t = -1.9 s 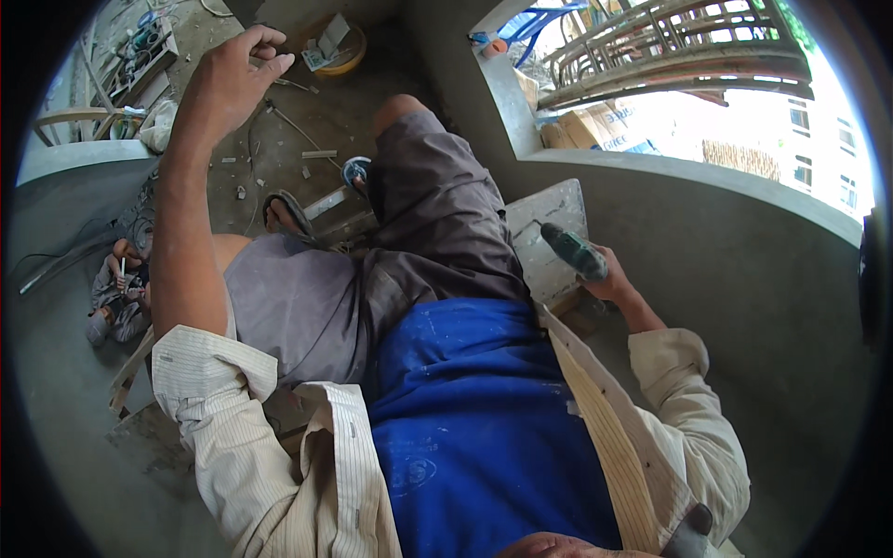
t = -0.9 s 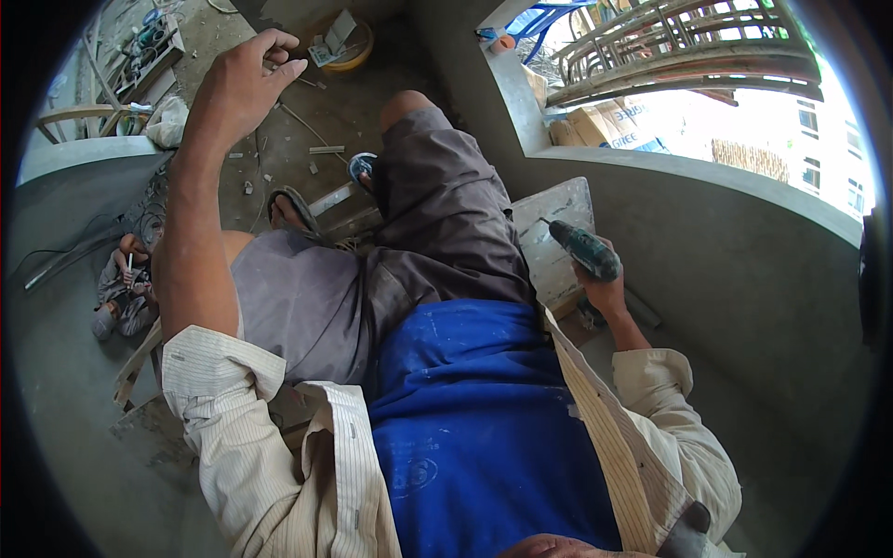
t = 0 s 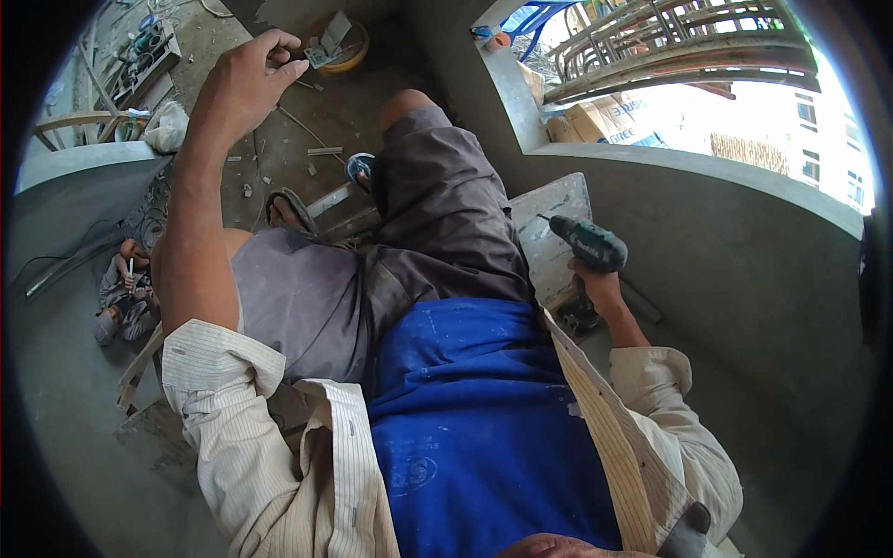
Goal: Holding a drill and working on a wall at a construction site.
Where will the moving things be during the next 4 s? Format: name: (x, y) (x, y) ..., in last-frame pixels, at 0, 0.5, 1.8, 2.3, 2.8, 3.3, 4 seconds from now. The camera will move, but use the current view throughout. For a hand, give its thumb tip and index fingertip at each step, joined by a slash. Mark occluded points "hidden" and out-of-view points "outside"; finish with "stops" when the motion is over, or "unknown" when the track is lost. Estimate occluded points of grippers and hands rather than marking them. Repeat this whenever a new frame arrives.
right hand: (572, 258)/(576, 255) (576, 258)/(578, 255) (579, 256)/(591, 241) (586, 250)/(597, 227) (586, 243)/(600, 220) (576, 251)/(582, 239) (577, 252)/(580, 237)

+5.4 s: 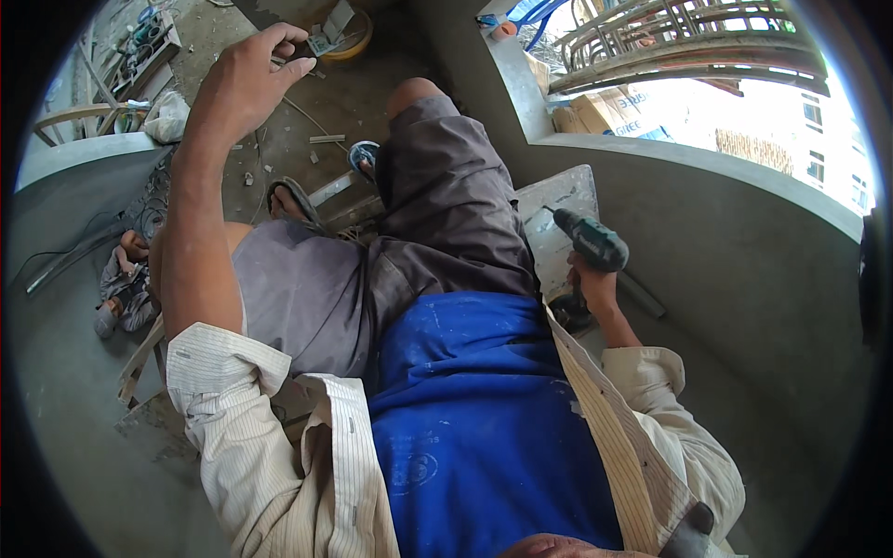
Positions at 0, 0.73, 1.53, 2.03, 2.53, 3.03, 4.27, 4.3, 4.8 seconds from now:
right hand: (572, 252)/(573, 251) (581, 252)/(581, 249) (583, 255)/(594, 242) (578, 256)/(582, 252) (579, 254)/(582, 252) (574, 254)/(581, 242) stops

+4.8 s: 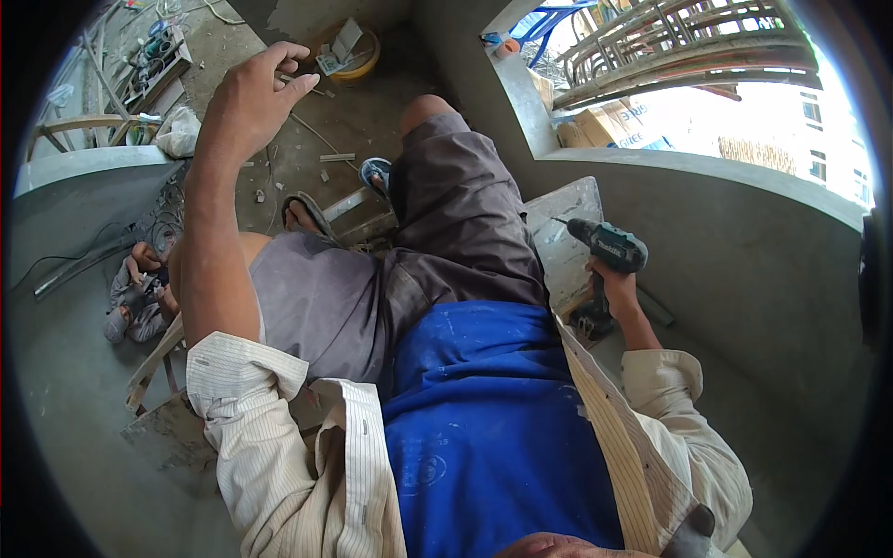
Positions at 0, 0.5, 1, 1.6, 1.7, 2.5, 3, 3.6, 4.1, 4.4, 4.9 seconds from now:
teal and black cordless drill: (608, 251) (612, 247) (613, 242) (614, 236) (613, 236) (616, 231) (612, 222) (610, 226) stops
left hand: (310, 74)/(299, 48) (303, 79)/(291, 53) (303, 78)/(289, 53) (297, 79)/(283, 53) (296, 79)/(283, 54) (320, 82)/(307, 58) (344, 93)/(332, 74) unknown
right hand: (593, 256)/(594, 253) (593, 258)/(598, 252) (598, 254)/(606, 240) (602, 248)/(608, 234) (601, 248)/(606, 237) (603, 242)/(607, 228) (601, 244)/(600, 227) stops

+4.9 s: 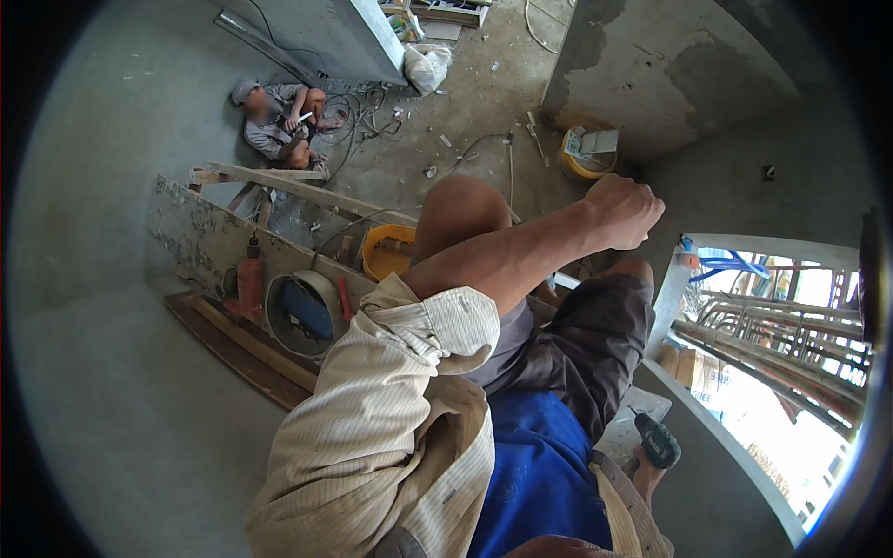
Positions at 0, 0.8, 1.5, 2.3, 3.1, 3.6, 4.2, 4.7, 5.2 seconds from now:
teal and black cordless drill: (657, 442) (658, 445) (657, 441) (655, 444) (643, 448) (626, 442) (621, 428) hidden hidden
right hand: (644, 442)/(652, 434) (641, 444)/(646, 441) (643, 445)/(649, 441) (633, 448)/(650, 432) (631, 460)/(653, 427) (630, 453)/(651, 426) (628, 434)/(647, 420) (628, 404)/(637, 397) (627, 403)/(628, 404)

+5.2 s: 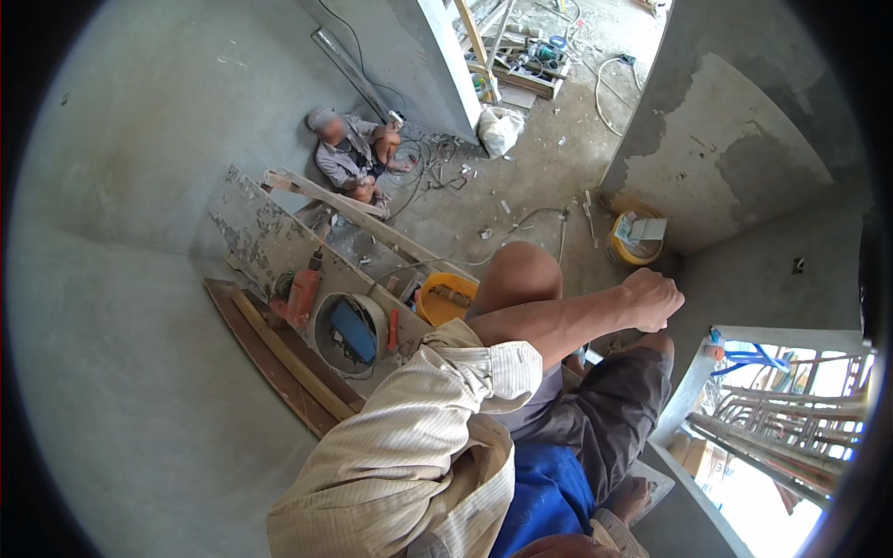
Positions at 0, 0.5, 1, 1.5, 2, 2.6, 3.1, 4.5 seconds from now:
left hand: (659, 321)/(662, 302) (659, 321)/(660, 303) (659, 321)/(659, 300) (662, 321)/(663, 301) (660, 322)/(661, 300) (658, 339)/(665, 321) (661, 335)/(665, 319) (665, 323)/(668, 303)
right hand: (631, 479)/(632, 480) (650, 480)/(659, 477) (655, 481)/(658, 481) (657, 481)/(659, 481) (662, 480)/(670, 474) (672, 430)/(678, 422) (651, 436)/(654, 432) (474, 480)/(473, 473)

